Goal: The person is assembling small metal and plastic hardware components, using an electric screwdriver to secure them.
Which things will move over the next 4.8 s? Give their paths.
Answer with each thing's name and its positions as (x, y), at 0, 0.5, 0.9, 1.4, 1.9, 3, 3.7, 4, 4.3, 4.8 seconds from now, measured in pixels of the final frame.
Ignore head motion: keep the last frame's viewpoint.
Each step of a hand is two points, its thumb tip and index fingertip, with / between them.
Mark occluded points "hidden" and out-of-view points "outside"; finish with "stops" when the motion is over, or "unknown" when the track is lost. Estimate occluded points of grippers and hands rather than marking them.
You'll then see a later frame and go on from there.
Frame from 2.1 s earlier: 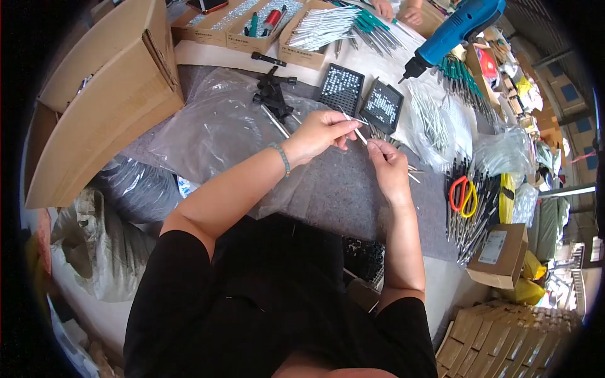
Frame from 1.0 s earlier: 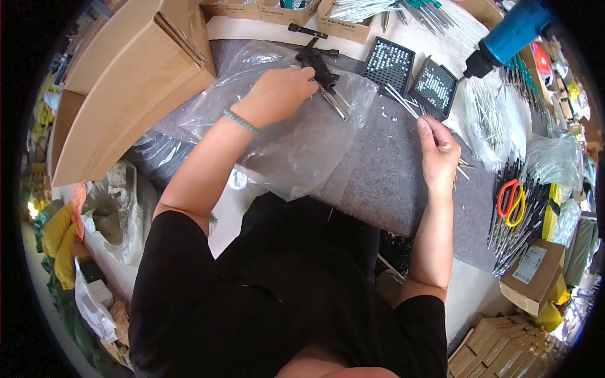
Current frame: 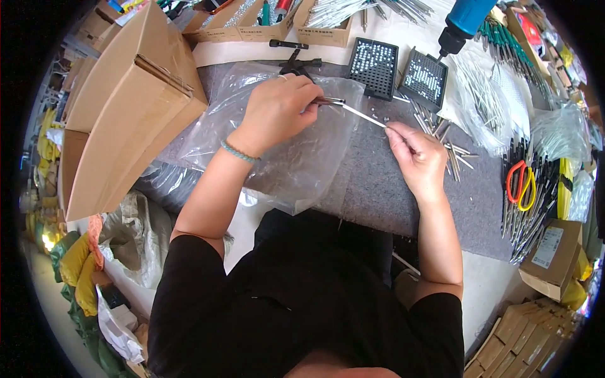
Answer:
thin white-tipped rods: (369, 118) (393, 119) (391, 117) (397, 135) (390, 118) (367, 103) (358, 96) (353, 95) (350, 94) (337, 91)
long silver metal tubes: (323, 100) (363, 85) (359, 98) (362, 106) (359, 100) (377, 112) (372, 101) (372, 104) stops
left hand: (311, 105)/(317, 96) (373, 117)/(370, 102) (360, 92)/(373, 94) (372, 107)/(379, 108) (366, 99)/(376, 103) (334, 70)/(358, 69) (352, 91)/(363, 87) (359, 96)/(368, 95) (359, 94)/(368, 93) (358, 97)/(369, 100)
right hand: (389, 135)/(392, 128) (392, 125)/(391, 117) (394, 123)/(392, 118) (398, 141)/(407, 112) (393, 130)/(398, 116) (385, 137)/(394, 131) (397, 135)/(404, 118) (398, 132)/(405, 119) (397, 133)/(403, 119) (392, 134)/(403, 122)

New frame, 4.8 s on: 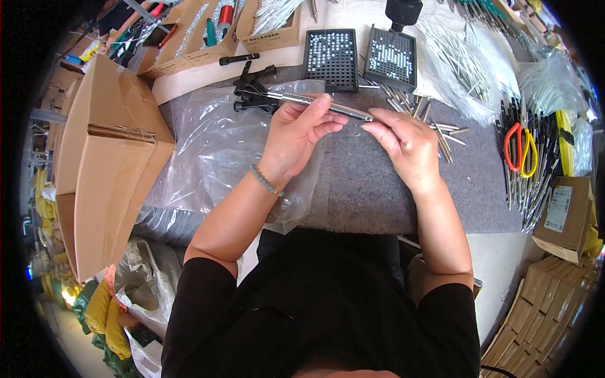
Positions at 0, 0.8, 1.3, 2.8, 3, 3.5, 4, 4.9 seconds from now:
blue electric screwdriver: (404, 10) (404, 10) (404, 10) (404, 10) (404, 10) (404, 10) (404, 10) outside
thin white-tipped rods: (293, 99) (286, 96) (292, 127) (290, 135) (289, 137) stops
long silver metal tubes: (331, 107) (335, 105) (364, 134) (361, 136) stops
short silver metal sleeve: hidden hidden hidden hidden (429, 132) (385, 139) (376, 138) (370, 140)
left hand: (318, 99)/(331, 98) (347, 123)/(347, 124) (354, 143)/(358, 131) (357, 140)/(365, 131) (356, 143)/(368, 136) (358, 142)/(367, 135) (356, 143)/(367, 137) (354, 145)/(364, 139)
right hand: (364, 130)/(374, 115) (367, 128)/(377, 113) (373, 151)/(379, 136) (451, 137)/(452, 119) (417, 138)/(419, 115) (395, 146)/(398, 140) (381, 142)/(382, 135) outside

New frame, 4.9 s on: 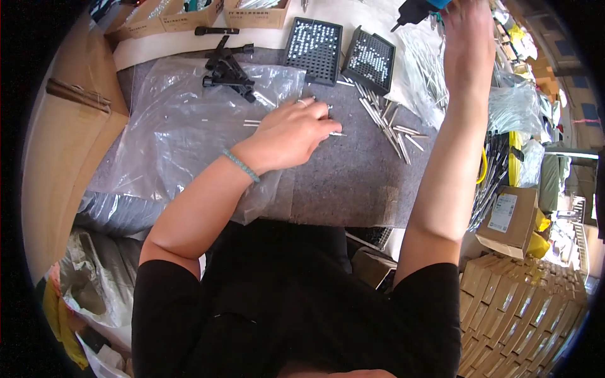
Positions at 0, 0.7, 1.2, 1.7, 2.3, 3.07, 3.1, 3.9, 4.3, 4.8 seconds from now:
blue electric screwdriver: (427, 8) (458, 16) (425, 16) (419, 17) (444, 37) (427, 69) (426, 69) (421, 82) (418, 84) (421, 89)
left hand: (323, 137)/(334, 132) (320, 138)/(335, 131) (319, 140)/(334, 131) (319, 139)/(333, 131) (325, 136)/(337, 129) (340, 138)/(331, 132) (340, 138)/(331, 132) (331, 141)/(329, 131) stops
right hand: (474, 8)/outside outside outside/(416, 1) outside/(411, 7) (466, 18)/(430, 14) (458, 63)/(406, 43) (459, 63)/(406, 43) (438, 88)/(394, 55) (417, 103)/(383, 55) (421, 121)/(374, 57)

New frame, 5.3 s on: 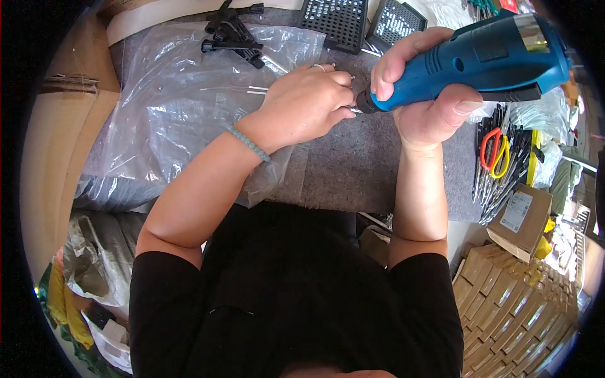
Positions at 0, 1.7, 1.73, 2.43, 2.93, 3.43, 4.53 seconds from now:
blue electric screwdriver: (468, 66) outside outside (461, 55) (458, 46) (463, 26) hidden
long silver metal tubes: (351, 109) hidden hidden (350, 96) (348, 96) (345, 94) hidden
short silver metal sleeve: (356, 111) (363, 97) (364, 97) (356, 96) (355, 96) (352, 94) hidden
left hand: (345, 116)/(344, 104) (346, 109)/(346, 97) (348, 107)/(346, 96) (346, 103)/(342, 92) (343, 104)/(341, 94) (341, 100)/(340, 91) (80, 64)/(97, 42)

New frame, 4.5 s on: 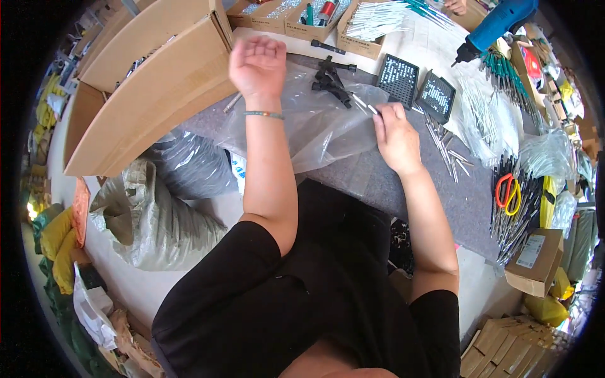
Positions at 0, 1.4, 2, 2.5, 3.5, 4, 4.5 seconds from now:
black plastic slotted housing: hidden (359, 94) (359, 95) (369, 101) (378, 104) (380, 99) (388, 102)
metal rod assemblies with wire tips: (371, 109) (400, 142) (382, 145) (401, 140) (405, 139) (403, 140) (417, 129)
left hand: (240, 43)/(257, 38) (357, 104)/(377, 111) (358, 104)/(376, 109) (368, 112)/(383, 116) (378, 112)/(392, 118) (377, 108)/(395, 110) (390, 112)/(401, 114)
right hand: (373, 121)/(378, 109) (399, 152)/(400, 145) (383, 158)/(386, 141) (401, 150)/(390, 139) (407, 144)/(395, 142) (405, 146)/(393, 143) (417, 132)/(407, 128)

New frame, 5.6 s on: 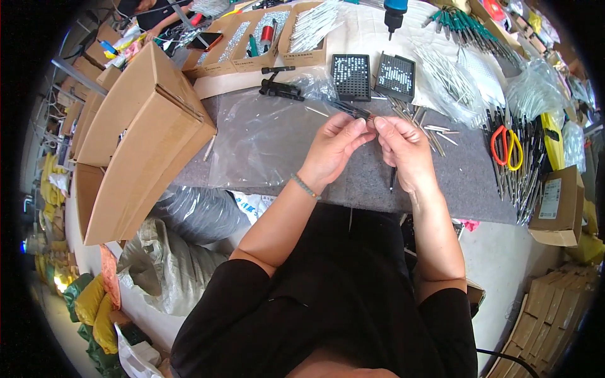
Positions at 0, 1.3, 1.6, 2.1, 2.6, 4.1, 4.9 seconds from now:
black plastic slotted housing: (350, 109) (346, 107) (342, 104) (343, 104) (342, 102) (340, 105) (404, 117)
metal rod assemblies with wire tips: (378, 123) (367, 128) (368, 127) (368, 127) (366, 126) (364, 125) (417, 136)
left hand: (356, 120)/(363, 120) (352, 114)/(367, 116) (347, 112)/(363, 112) (347, 113)/(364, 115) (350, 113)/(363, 115) (351, 117)/(364, 115) (350, 123)/(360, 115)
right hand: (381, 119)/(371, 124) (367, 134)/(368, 130) (368, 133)/(367, 127) (365, 133)/(364, 125) (365, 130)/(363, 125) (362, 129)/(365, 121) (414, 149)/(423, 142)

